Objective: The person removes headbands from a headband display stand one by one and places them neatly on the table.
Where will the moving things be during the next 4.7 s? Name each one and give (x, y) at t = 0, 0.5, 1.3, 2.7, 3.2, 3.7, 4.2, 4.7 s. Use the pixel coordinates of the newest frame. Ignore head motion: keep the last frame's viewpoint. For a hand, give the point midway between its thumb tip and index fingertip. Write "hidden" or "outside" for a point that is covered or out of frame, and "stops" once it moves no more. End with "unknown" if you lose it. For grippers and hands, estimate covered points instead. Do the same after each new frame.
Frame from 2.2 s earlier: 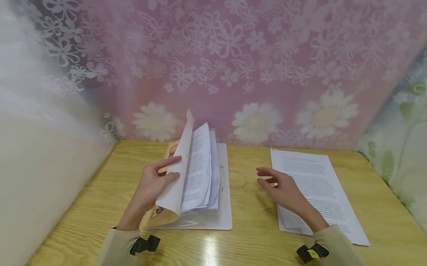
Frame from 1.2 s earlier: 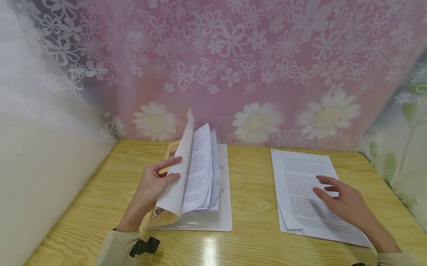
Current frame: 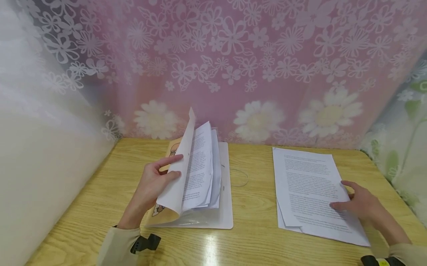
stack of printed white papers: (314, 191) (309, 194) (306, 193) (303, 182) (297, 179) (282, 178) (271, 179) (268, 174)
right hand: (340, 192) (343, 192) (332, 189) (333, 180) (327, 178) (313, 178) (301, 176) (297, 174)

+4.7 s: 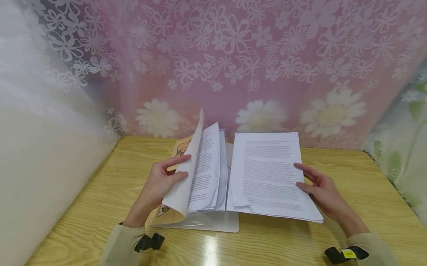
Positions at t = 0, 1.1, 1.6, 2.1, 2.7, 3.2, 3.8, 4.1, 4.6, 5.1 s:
stack of printed white papers: (270, 174) (262, 175) (252, 178) (244, 177) (240, 178) (239, 180) stops
right hand: (299, 174) (290, 174) (281, 174) (273, 172) (268, 170) (265, 168) (260, 165) (258, 165) (256, 167) (254, 170)

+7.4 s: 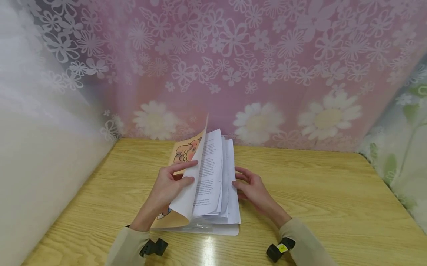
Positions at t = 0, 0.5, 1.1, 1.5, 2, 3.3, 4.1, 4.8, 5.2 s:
left hand: (200, 170) (200, 170) (201, 170) (206, 174) (217, 181) (233, 190) (215, 194) stops
right hand: (238, 174) (234, 175) (232, 176) (233, 180) (245, 182) (259, 180) (244, 179) (230, 179) (229, 180)

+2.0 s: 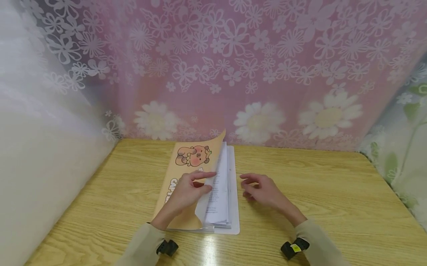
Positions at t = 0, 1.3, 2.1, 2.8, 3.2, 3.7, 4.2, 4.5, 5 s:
left hand: (218, 180) (234, 190) (216, 194) stops
right hand: (246, 182) (259, 180) (245, 178) (231, 179) (230, 180) (226, 180) (222, 179) stops

